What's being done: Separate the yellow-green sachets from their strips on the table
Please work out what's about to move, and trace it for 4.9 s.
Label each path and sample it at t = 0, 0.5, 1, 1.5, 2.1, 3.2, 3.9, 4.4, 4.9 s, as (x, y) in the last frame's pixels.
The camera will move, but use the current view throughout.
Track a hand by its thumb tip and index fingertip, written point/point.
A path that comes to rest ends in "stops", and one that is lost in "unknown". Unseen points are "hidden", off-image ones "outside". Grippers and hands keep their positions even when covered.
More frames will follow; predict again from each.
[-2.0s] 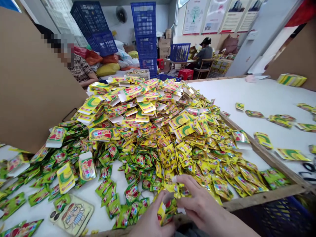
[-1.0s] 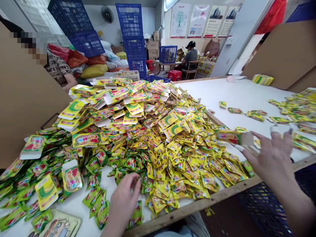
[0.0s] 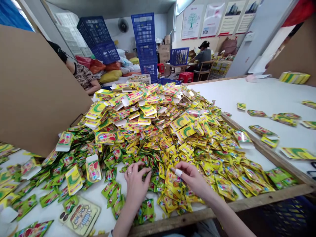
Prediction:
yellow printed carton: hidden hidden (192, 130) (180, 167) (163, 186) (245, 141) (295, 125) stops
yellow and green sachet bunch: (174, 175) (165, 172) (204, 165) (189, 166) (175, 170) hidden hidden hidden hidden
yellow and green sachet bunch: hidden hidden hidden hidden hidden hidden (158, 189) (158, 172) (182, 178)
left hand: (148, 172)/(149, 171) (162, 173)/(161, 167) (191, 143)/(189, 135) (179, 175)/(179, 169) (175, 194)/(171, 184) (160, 185)/(158, 173) (144, 174)/(146, 172) (157, 173)/(153, 162) (167, 163)/(163, 149)
right hand: (175, 170)/(176, 172) (169, 176)/(164, 169) (205, 166)/(201, 165) (198, 178)/(185, 171) (180, 171)/(178, 166) (261, 146)/(256, 138) (174, 180)/(165, 181) (172, 176)/(167, 166) (186, 179)/(184, 180)

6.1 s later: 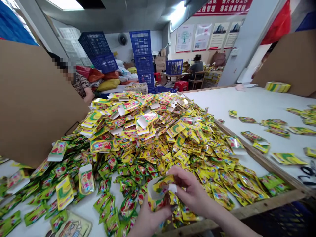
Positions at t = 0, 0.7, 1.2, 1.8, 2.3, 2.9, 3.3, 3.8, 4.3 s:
yellow printed carton: (157, 195) (174, 215) (268, 126) stops
yellow printed carton: hidden hidden hidden hidden hidden (187, 131) (185, 159) (157, 180) (170, 195)
yellow and green sachet bunch: hidden hidden hidden (141, 174) (158, 173) (206, 181) (197, 178) (188, 188) (175, 183)
left hand: (176, 208)/(170, 191) outside/(186, 202) (152, 170)/(156, 168) (139, 174)/(138, 171) (158, 174)/(159, 171) (193, 133)/(190, 132) (188, 162)/(184, 152) (163, 190)/(167, 181) (187, 222)/(181, 196)

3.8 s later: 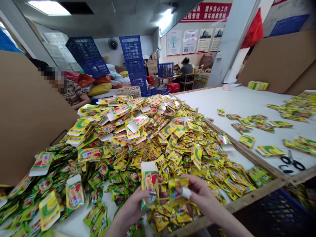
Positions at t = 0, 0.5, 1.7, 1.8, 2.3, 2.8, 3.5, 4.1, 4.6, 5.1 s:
yellow printed carton: (150, 184) (162, 199) (246, 141) (268, 144) stops
yellow printed carton: (197, 155) (197, 155) (197, 155) (197, 155) (197, 155) (197, 155) (216, 163) (170, 193) (173, 208) (178, 210)
yellow and green sachet bunch: (178, 189) (165, 185) hidden hidden hidden hidden hidden hidden hidden hidden
yellow and green sachet bunch: hidden hidden hidden hidden (160, 184) (171, 180) (233, 181) (176, 176) hidden hidden
left hand: (155, 195)/(159, 185) (177, 224)/(173, 198) (147, 183)/(155, 176) (146, 181)/(152, 179) (155, 180)/(157, 180) (169, 177)/(164, 169) (203, 166)/(209, 162) (185, 213)/(181, 209) (185, 234)/(184, 212) outside/(187, 200)
right hand: (177, 191)/(174, 185) (173, 185)/(164, 188) (224, 157)/(223, 152) (199, 168)/(200, 168) (167, 183)/(172, 189) (178, 187)/(178, 185) (237, 183)/(235, 176) (178, 176)/(176, 170) (190, 199)/(179, 202) (193, 215)/(184, 225)

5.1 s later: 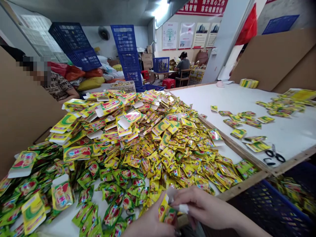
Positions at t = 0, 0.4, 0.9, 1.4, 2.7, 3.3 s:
yellow printed carton: (167, 208) (227, 123) (232, 118) (232, 118) hidden hidden
yellow printed carton: hidden hidden hidden hidden (150, 171) (135, 198)
yellow and green sachet bunch: hidden hidden hidden (155, 169) (172, 177) (150, 178)
left hand: outside/(177, 195) (153, 182)/(156, 168) (135, 170)/(139, 161) (149, 172)/(148, 169) (153, 188)/(142, 159) (160, 205)/(158, 185)
right hand: (183, 210)/(174, 221) (221, 140)/(217, 131) (185, 158)/(180, 156) (163, 172)/(164, 174) (176, 178)/(172, 175) (159, 186)/(149, 184)

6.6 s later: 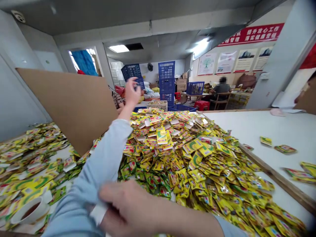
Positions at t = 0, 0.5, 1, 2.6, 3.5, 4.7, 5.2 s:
yellow carton with red print: (113, 174) (113, 174) (135, 179) (140, 176) (140, 176) (143, 172) (169, 191)
yellow and green sachet bunch: hidden hidden hidden (176, 193) (174, 190) (191, 189) (178, 178)

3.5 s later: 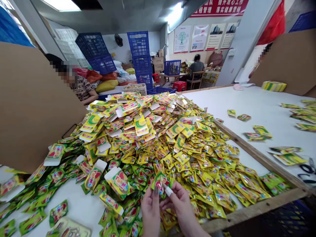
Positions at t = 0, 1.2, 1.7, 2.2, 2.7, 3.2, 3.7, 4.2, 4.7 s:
yellow carton with red print: (118, 182) (121, 178) (155, 192) (161, 209) (181, 214) (257, 152) (263, 152) stops
yellow and green sachet bunch: (160, 184) (178, 178) (163, 178) (168, 199) hidden hidden hidden hidden hidden
left hand: (157, 189)/(158, 183) (125, 178)/(120, 179) (165, 200)/(164, 189) (172, 223)/(171, 197) outside/(184, 192) (149, 184)/(155, 180) (145, 186)/(143, 179) (143, 189)/(139, 183) (142, 189)/(140, 181)
right hand: (165, 190)/(169, 194) (180, 180)/(177, 179) (168, 181)/(165, 178) (178, 208)/(165, 206) (192, 219)/(189, 229) (210, 164)/(207, 157) (178, 172)/(176, 176) (170, 181)/(164, 176) (168, 187)/(165, 179)

